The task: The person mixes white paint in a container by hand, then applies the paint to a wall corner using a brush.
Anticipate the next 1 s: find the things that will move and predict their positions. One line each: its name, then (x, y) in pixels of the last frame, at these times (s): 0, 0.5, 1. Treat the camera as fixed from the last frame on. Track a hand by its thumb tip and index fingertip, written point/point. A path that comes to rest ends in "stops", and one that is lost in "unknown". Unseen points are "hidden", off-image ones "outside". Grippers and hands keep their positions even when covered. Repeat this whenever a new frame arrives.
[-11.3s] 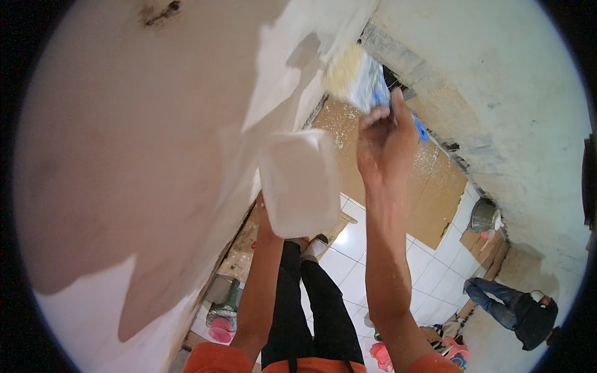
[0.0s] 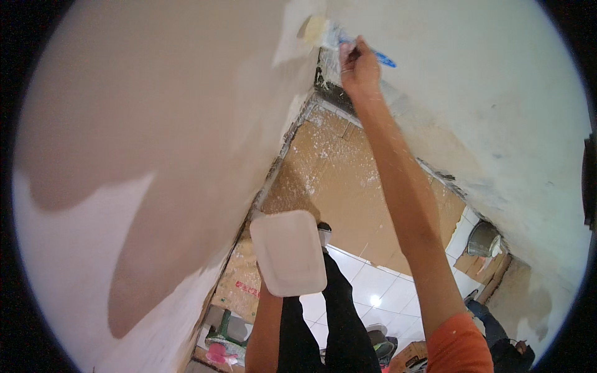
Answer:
blue-handled paintbrush: (347, 42) (376, 195) (391, 196)
right hand: (360, 38)/(356, 43) (365, 195)/(365, 193) (371, 188)/(370, 180)

